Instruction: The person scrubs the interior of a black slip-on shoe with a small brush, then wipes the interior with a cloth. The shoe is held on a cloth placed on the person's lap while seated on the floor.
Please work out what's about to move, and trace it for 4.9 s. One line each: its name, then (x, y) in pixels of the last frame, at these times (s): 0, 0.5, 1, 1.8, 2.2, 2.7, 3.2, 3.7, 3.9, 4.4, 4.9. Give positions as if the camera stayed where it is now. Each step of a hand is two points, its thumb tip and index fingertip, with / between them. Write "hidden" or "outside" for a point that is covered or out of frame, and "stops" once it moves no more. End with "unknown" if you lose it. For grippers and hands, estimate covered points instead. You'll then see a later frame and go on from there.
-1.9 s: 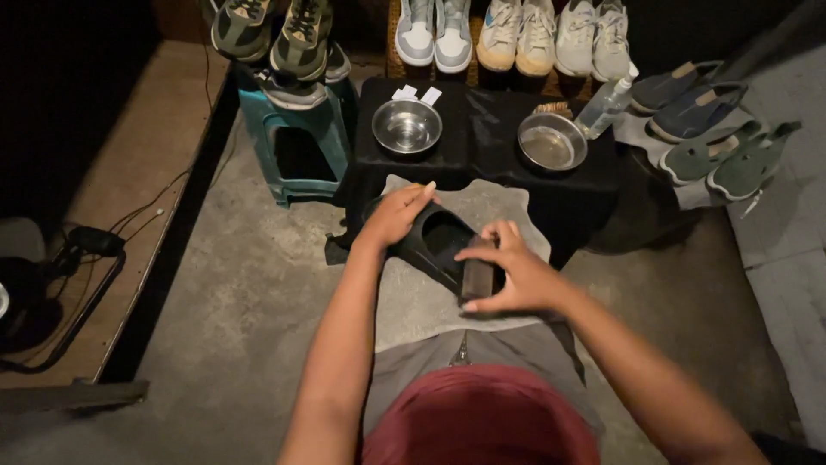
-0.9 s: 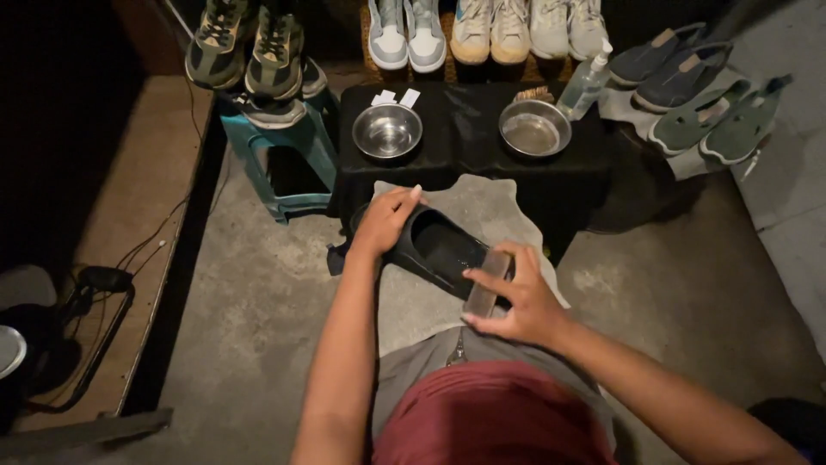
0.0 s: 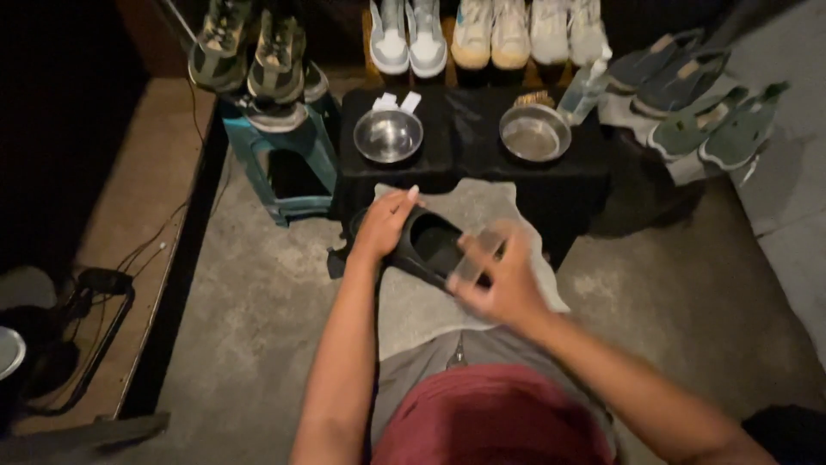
wooden brush with dark bristles: (476, 261) (459, 244) (487, 273) (440, 255) (461, 273) (449, 254) (482, 270) (459, 240) (482, 254) (436, 241) (396, 230)
left hand: (416, 190)/(424, 202) (415, 196)/(423, 205) (416, 193)/(425, 206) (417, 195)/(425, 206) (414, 194)/(422, 206) (418, 195)/(424, 207) (422, 192)/(429, 204) (413, 190)/(424, 205) (416, 193)/(422, 208) (408, 181)/(419, 205) (345, 171)/(397, 180)
right hand: (450, 286)/(460, 235) (438, 266)/(451, 219) (476, 301)/(476, 247) (433, 291)/(429, 252) (454, 314)/(440, 251) (447, 295)/(430, 239) (485, 311)/(459, 259) (467, 271)/(449, 245) (498, 285)/(476, 265) (422, 237)/(424, 238) (417, 241)/(420, 241)

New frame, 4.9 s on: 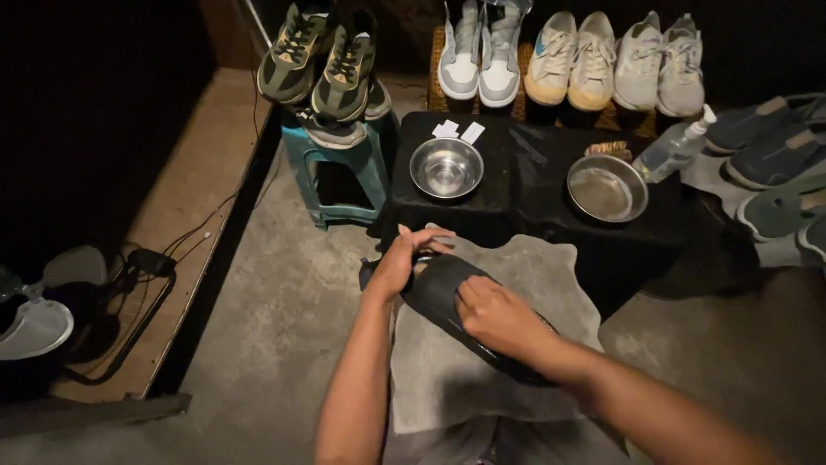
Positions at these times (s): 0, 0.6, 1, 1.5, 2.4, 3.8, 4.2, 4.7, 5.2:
black slide sandal: (465, 313) (473, 314) (468, 313) (477, 318) (481, 331) (478, 328) (480, 324) (488, 328) (485, 319)
wooden brush with dark bristles: (445, 287) (498, 315) (451, 289) (463, 303) (487, 334) (476, 318) (487, 321) (502, 326) (494, 318)
left hand: (403, 221)/(455, 235) (357, 239)/(419, 234) (353, 251)/(418, 229) (376, 247)/(428, 240) (467, 262)/(446, 249) (454, 269)/(447, 259) (463, 267)/(451, 261) (455, 273)/(454, 257) (444, 268)/(444, 256)
right hand: (466, 304)/(469, 302) (499, 335)/(486, 306) (461, 310)/(458, 313) (469, 305)/(468, 296) (491, 345)/(486, 320) (469, 323)/(460, 305) (468, 305)/(462, 300) (498, 348)/(484, 316) (503, 343)/(500, 311)

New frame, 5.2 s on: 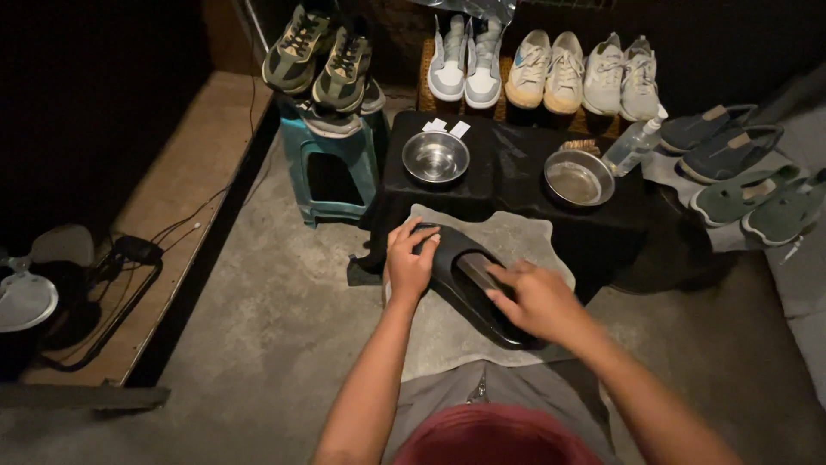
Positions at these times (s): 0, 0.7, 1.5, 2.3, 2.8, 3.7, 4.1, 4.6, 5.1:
wooden brush with dark bristles: (483, 275) (483, 282) (489, 304) (511, 291) (522, 291) (502, 307) (478, 284) (465, 275) (496, 278)
left hand: (436, 237)/(437, 228) (445, 230)/(437, 239) (434, 230)/(441, 233) (451, 238)/(445, 236) (450, 237)/(443, 234) (450, 236)/(439, 237) (446, 239)/(448, 227) (448, 240)/(464, 234) (450, 243)/(464, 238)
right hand: (492, 296)/(488, 270) (489, 298)/(476, 272) (500, 335)/(490, 293) (520, 321)/(506, 292) (530, 321)/(516, 295) (511, 333)/(502, 296) (470, 303)/(462, 264) (459, 287)/(451, 260) (505, 302)/(488, 268)

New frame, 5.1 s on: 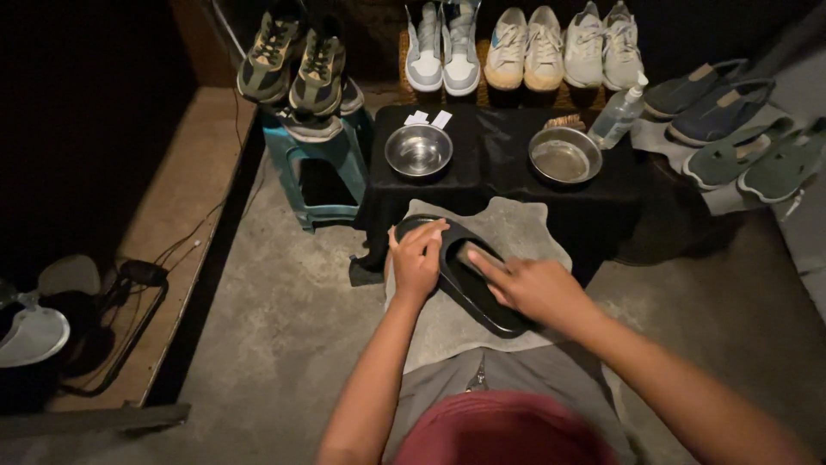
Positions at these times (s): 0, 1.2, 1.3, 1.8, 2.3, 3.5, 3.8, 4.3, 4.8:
wooden brush with dark bristles: (483, 265) (514, 281) (490, 267) (490, 299) (474, 285) (466, 264) (485, 294) (474, 256) (495, 272)
left hand: (436, 234)/(450, 228) (438, 230)/(448, 230) (438, 232)/(449, 233) (430, 231)/(442, 230) (427, 231)/(441, 231) (436, 229)/(448, 226) (431, 229)/(444, 226) (437, 230)/(449, 229) (446, 227)/(431, 224)
right hand: (493, 287)/(473, 256) (519, 309)/(501, 281) (496, 295)/(477, 267) (500, 322)/(482, 282) (483, 317)/(465, 277) (453, 268)/(446, 242) (494, 316)/(472, 276) (473, 271)/(456, 250) (498, 292)/(489, 257)

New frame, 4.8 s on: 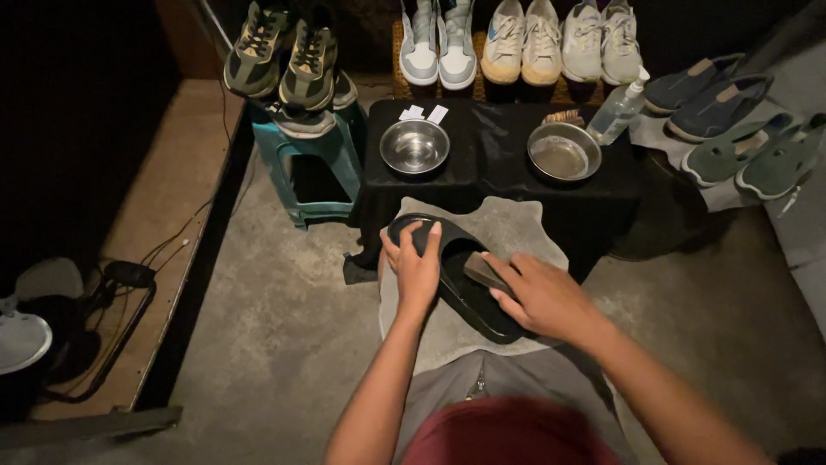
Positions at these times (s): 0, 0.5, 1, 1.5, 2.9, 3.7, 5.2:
black slide sandal: (461, 276) (483, 257) (477, 217) (463, 258) (465, 259) (464, 259) (488, 252)
wooden brush with dark bristles: (490, 274) (555, 245) (588, 199) (534, 249) (532, 242) (531, 246) (576, 220)
left hand: (440, 228)/(425, 225) (469, 254)/(453, 201) (453, 193)/(519, 174) (485, 240)/(495, 211) (482, 257)/(463, 203) (487, 256)/(485, 224) (516, 214)/(492, 176)
right hand: (494, 295)/(484, 258) (569, 252)/(564, 209) (586, 210)/(609, 167) (542, 268)/(533, 238) (525, 260)/(516, 230) (535, 260)/(529, 246) (589, 227)/(587, 185)

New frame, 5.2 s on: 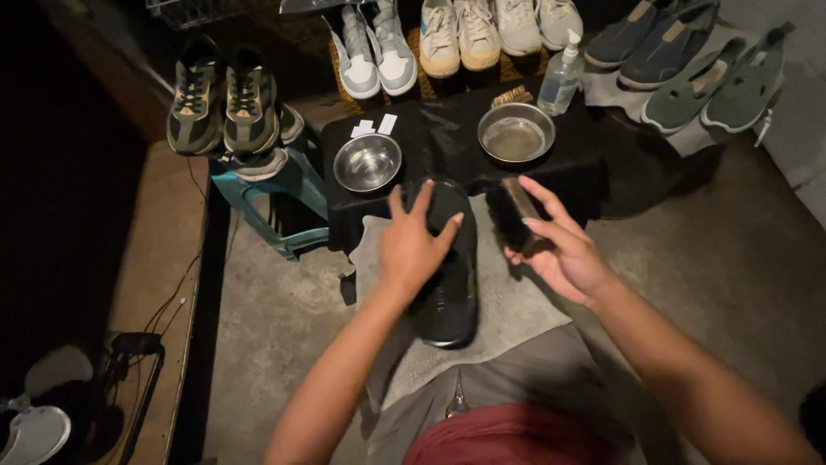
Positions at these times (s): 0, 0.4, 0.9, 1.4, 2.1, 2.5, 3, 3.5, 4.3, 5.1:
black slide sandal: (444, 264) (483, 279) (481, 282) (478, 285) (474, 284) (474, 283) (465, 288) (446, 269) (434, 279) (433, 277)
wooden brush with dark bristles: (515, 216) (511, 268) (474, 269) (475, 280) (475, 298) (464, 290) (462, 284) (454, 272) hidden (432, 260)
left hand: (462, 220)/(432, 185) (457, 231)/(438, 226) (455, 229)/(436, 228) (461, 240)/(416, 215) (443, 238)/(434, 226) (441, 239)/(427, 218) (439, 239)/(438, 229) (408, 227)/(403, 221) (400, 245)/(392, 245) (391, 245)/(386, 246)
right hand: (528, 222)/(520, 177) (521, 289)/(503, 258) (455, 277)/(463, 254) (468, 282)/(472, 276) (496, 335)/(479, 287) (468, 314)/(462, 279) (465, 308)/(452, 271) (471, 290)/(450, 260) (415, 283)/(414, 267) (449, 278)/(425, 255)

